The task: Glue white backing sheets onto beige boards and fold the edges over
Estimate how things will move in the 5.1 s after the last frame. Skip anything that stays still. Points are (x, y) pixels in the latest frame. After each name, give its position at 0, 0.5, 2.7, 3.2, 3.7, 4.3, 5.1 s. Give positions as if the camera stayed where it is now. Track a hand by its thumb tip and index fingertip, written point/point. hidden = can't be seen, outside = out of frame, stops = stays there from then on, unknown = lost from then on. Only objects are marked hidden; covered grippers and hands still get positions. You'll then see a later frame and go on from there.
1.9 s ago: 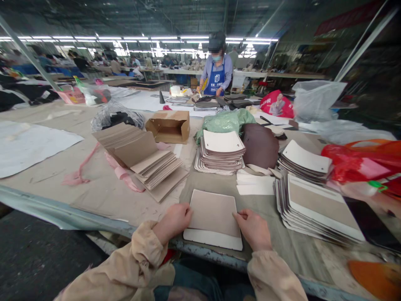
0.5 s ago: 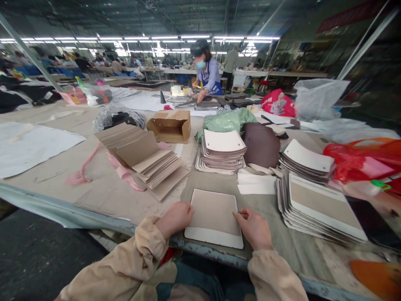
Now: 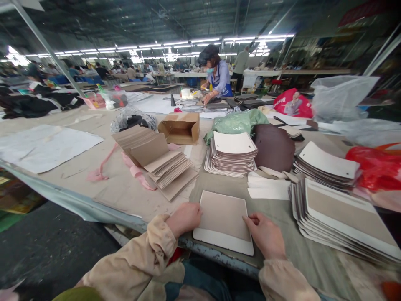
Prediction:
amber glue bottle with red nozzle: outside outside outside (354, 271) (301, 244) (227, 211) (258, 224)
right hand: (246, 216)/(248, 221) (249, 217)/(252, 217) (387, 300)/outside unknown

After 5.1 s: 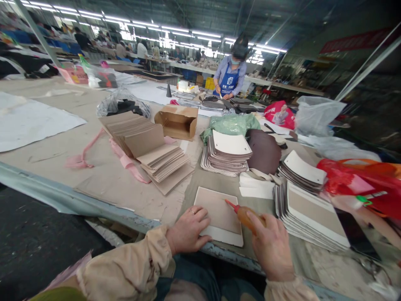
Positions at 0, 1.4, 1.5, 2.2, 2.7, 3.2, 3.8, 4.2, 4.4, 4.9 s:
amber glue bottle with red nozzle: (249, 219) (360, 271) (355, 271) (348, 274) stops
white backing strip: (257, 192) (257, 192) (257, 192) (257, 192) (260, 192) (266, 193) (228, 242) (218, 210) (220, 200) (219, 198)
left hand: (212, 241)/(210, 225) (231, 207)/(229, 205) (242, 198)/(239, 197) (255, 187)/(250, 184) (253, 184)/(249, 184) (258, 187)/(257, 190) (214, 244)/(215, 237) (205, 206)/(204, 204) (206, 197)/(206, 193) (206, 192)/(207, 185)
right hand: (260, 227)/(246, 212) (348, 263)/(355, 267) (343, 265)/(355, 274) unknown

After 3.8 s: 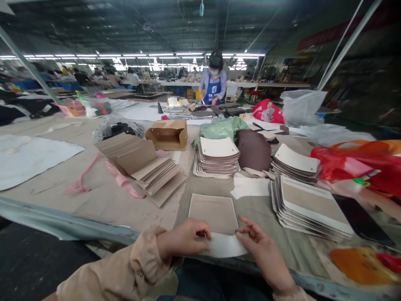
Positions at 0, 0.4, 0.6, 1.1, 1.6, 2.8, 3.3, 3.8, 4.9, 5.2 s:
white backing strip: (222, 246) (212, 215) (214, 204) (213, 202) stops
left hand: (208, 250)/(209, 243) (198, 212)/(197, 211) (200, 203)/(200, 200) (200, 199)/(200, 192) (200, 228)/(205, 223) (198, 230)/(204, 225) (197, 230)/(205, 224) (198, 231)/(204, 226) (202, 224)/(200, 205) (202, 223)/(201, 204)
right hand: (239, 231)/(239, 219) (229, 210)/(229, 199) (228, 202)/(227, 191) (227, 200)/(223, 189) (209, 217)/(206, 203) (205, 218)/(209, 202) (206, 219)/(210, 202) (213, 216)/(219, 201) (215, 217)/(221, 203) (217, 216)/(222, 203)

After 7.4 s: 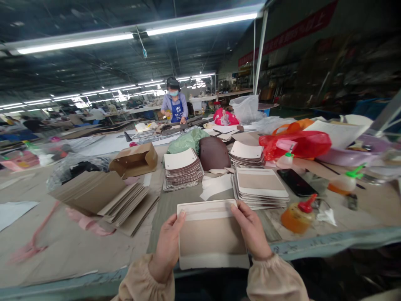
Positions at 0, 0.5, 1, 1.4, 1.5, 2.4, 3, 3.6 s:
beige board with white backing: (211, 235) (212, 238) (212, 242) (209, 238) (209, 239) (214, 236) (226, 196) (260, 179)
white backing strip: (207, 212) (209, 213) (209, 216) (206, 213) (206, 214) (212, 212) (222, 177) (255, 168)
left hand: (186, 213)/(191, 210) (187, 215)/(193, 210) (189, 209)/(190, 215) (185, 208)/(187, 213) (185, 208)/(187, 213) (191, 214)/(196, 212) (210, 185)/(213, 183) (245, 166)/(243, 168)
right hand: (233, 206)/(230, 210) (233, 205)/(231, 211) (232, 207)/(231, 213) (236, 204)/(227, 204) (233, 205)/(227, 202) (234, 204)/(232, 210) (300, 200)/(287, 194) (336, 207)/(326, 201)

